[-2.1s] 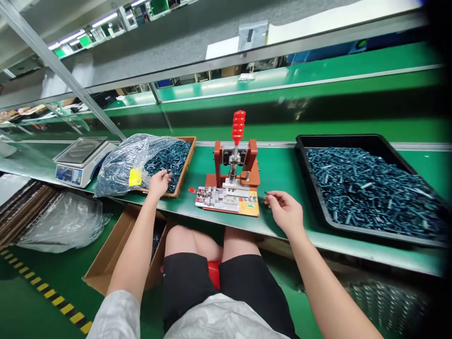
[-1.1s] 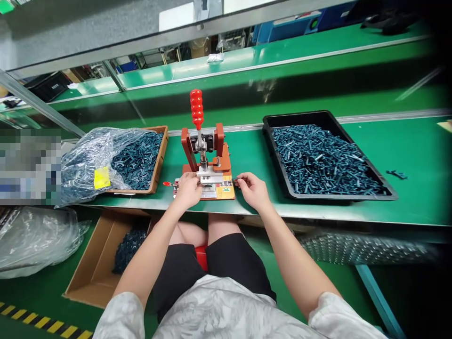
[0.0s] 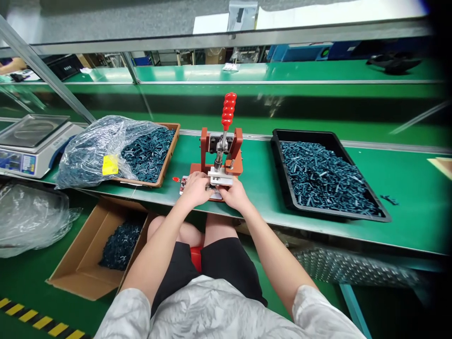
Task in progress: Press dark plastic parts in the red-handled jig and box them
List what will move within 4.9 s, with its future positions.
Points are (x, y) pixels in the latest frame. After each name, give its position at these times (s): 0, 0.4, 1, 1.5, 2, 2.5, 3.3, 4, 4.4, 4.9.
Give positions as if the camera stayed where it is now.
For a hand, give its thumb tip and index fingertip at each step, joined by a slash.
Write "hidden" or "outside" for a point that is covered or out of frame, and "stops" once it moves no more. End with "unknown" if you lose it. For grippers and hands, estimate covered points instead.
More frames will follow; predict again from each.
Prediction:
large red ribbed press lever: (229, 110) (229, 110) (229, 110) (229, 110) (229, 152) (228, 135) (229, 111) stops
left hand: (213, 190)/(212, 186) (202, 187)/(201, 178) (205, 167)/(205, 156) (202, 133)/(200, 116) (246, 163)/(244, 143) (237, 131)/(241, 125) (192, 177)/(191, 185) (190, 223)/(187, 212) (171, 244)/(175, 243) (131, 197)/(132, 190)
right hand: (218, 186)/(214, 180) (219, 186)/(213, 180) (225, 185)/(219, 180) (222, 185)/(217, 182) (224, 188)/(217, 181) (226, 187)/(217, 182) (221, 186)/(215, 181) (230, 205)/(225, 205) (196, 246)/(187, 242) (305, 186)/(299, 183)

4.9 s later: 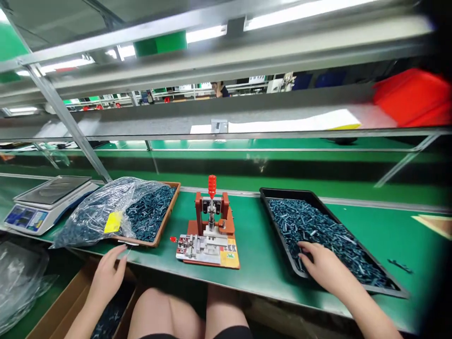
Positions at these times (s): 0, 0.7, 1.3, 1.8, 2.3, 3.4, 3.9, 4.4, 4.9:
small dark plastic part: hidden hidden hidden (296, 225) (239, 234) (240, 239) (231, 246) hidden hidden
left hand: (124, 259)/(126, 250) (156, 223)/(155, 223) (153, 220)/(154, 220) (155, 219)/(154, 221) (154, 219)/(152, 218) (203, 242)/(205, 244) (209, 246)/(208, 245) (212, 252)/(210, 243) (210, 250)/(210, 245)
right hand: (302, 250)/(296, 245) (306, 247)/(303, 243) (298, 229)/(301, 230) (296, 224)/(300, 220) (245, 238)/(238, 233) (242, 237)/(239, 236) (234, 244)/(232, 244) (216, 247)/(210, 238) (217, 246)/(210, 238)

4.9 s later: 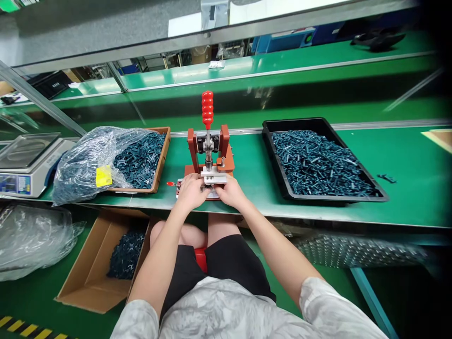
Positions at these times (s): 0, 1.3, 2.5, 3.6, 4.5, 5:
left hand: (208, 188)/(208, 184) (186, 160)/(192, 155) (189, 95)/(217, 87) (167, 174)/(171, 188) (193, 215)/(185, 204) (145, 234)/(152, 234)
right hand: (215, 184)/(208, 178) (217, 184)/(210, 181) (218, 184)/(212, 182) (216, 184)/(209, 179) (221, 211)/(218, 212) unknown

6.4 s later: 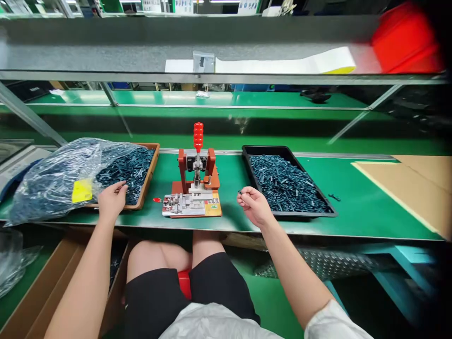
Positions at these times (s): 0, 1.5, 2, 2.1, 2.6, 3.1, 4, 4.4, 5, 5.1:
large red ribbed press lever: (198, 137) (198, 137) (198, 137) (198, 137) (198, 137) (198, 137) (205, 174) (201, 133) stops
small red toggle clamp handle: (157, 200) (157, 200) (157, 200) (157, 200) (157, 200) (157, 200) (157, 200) (157, 200) (172, 201) (171, 201)
small dark plastic part: (240, 193) (211, 203) hidden hidden hidden hidden hidden hidden hidden hidden
left hand: (126, 186)/(126, 184) (194, 208)/(194, 203) (195, 207)/(194, 203) (196, 207)/(194, 203) (150, 182)/(152, 171) (181, 183)/(184, 176) (214, 182)/(211, 168) (192, 117)/(204, 122) (180, 197)/(181, 203) (178, 196)/(178, 203)
right hand: (238, 194)/(240, 192) (209, 202)/(209, 202) (199, 202)/(194, 198) (200, 201)/(195, 198) (201, 201)/(194, 197) (204, 201)/(200, 198) (206, 203)/(199, 197) (205, 201)/(199, 197) (201, 202)/(198, 200) (201, 203)/(197, 201)

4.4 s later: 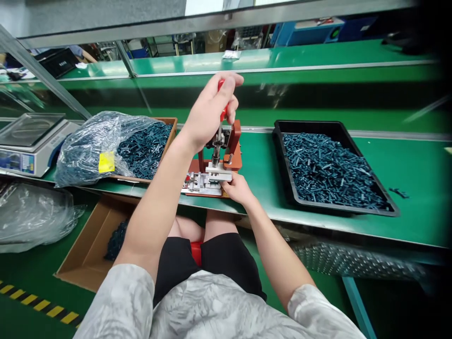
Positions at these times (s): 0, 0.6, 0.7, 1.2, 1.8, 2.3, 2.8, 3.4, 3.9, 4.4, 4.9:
small red toggle clamp handle: (188, 178) (187, 178) (186, 178) (178, 176) (171, 175) stops
small dark plastic part: hidden hidden hidden hidden hidden hidden hidden (252, 174) (236, 179) stops
left hand: (212, 73)/(228, 81) (195, 175)/(196, 180) (193, 174)/(193, 180) (171, 166)/(175, 178) (156, 234)/(162, 232) (132, 188)/(131, 182) unknown
right hand: (222, 180)/(216, 176) (218, 182)/(214, 179) (217, 182)/(213, 180) (220, 179)/(214, 178) (199, 233)/(189, 228) (304, 182)/(300, 177) (313, 176)/(305, 173) (255, 178)/(249, 175) (241, 181)/(234, 178) stops

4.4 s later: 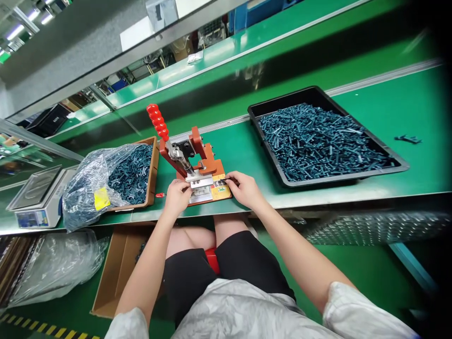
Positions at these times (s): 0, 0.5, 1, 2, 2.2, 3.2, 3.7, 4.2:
large red ribbed press lever: (157, 122) (157, 122) (157, 122) (157, 122) (157, 122) (157, 122) (157, 122) (168, 176)
left hand: (191, 187)/(193, 189) (196, 188)/(199, 187) (200, 195)/(201, 187) (200, 195)/(201, 187) unknown
right hand: (228, 179)/(224, 179) (228, 180)/(225, 179) (209, 185)/(203, 183) (203, 187)/(197, 181) (205, 187)/(197, 180) (205, 188)/(200, 184) (209, 185)/(204, 183) (210, 189)/(201, 178)

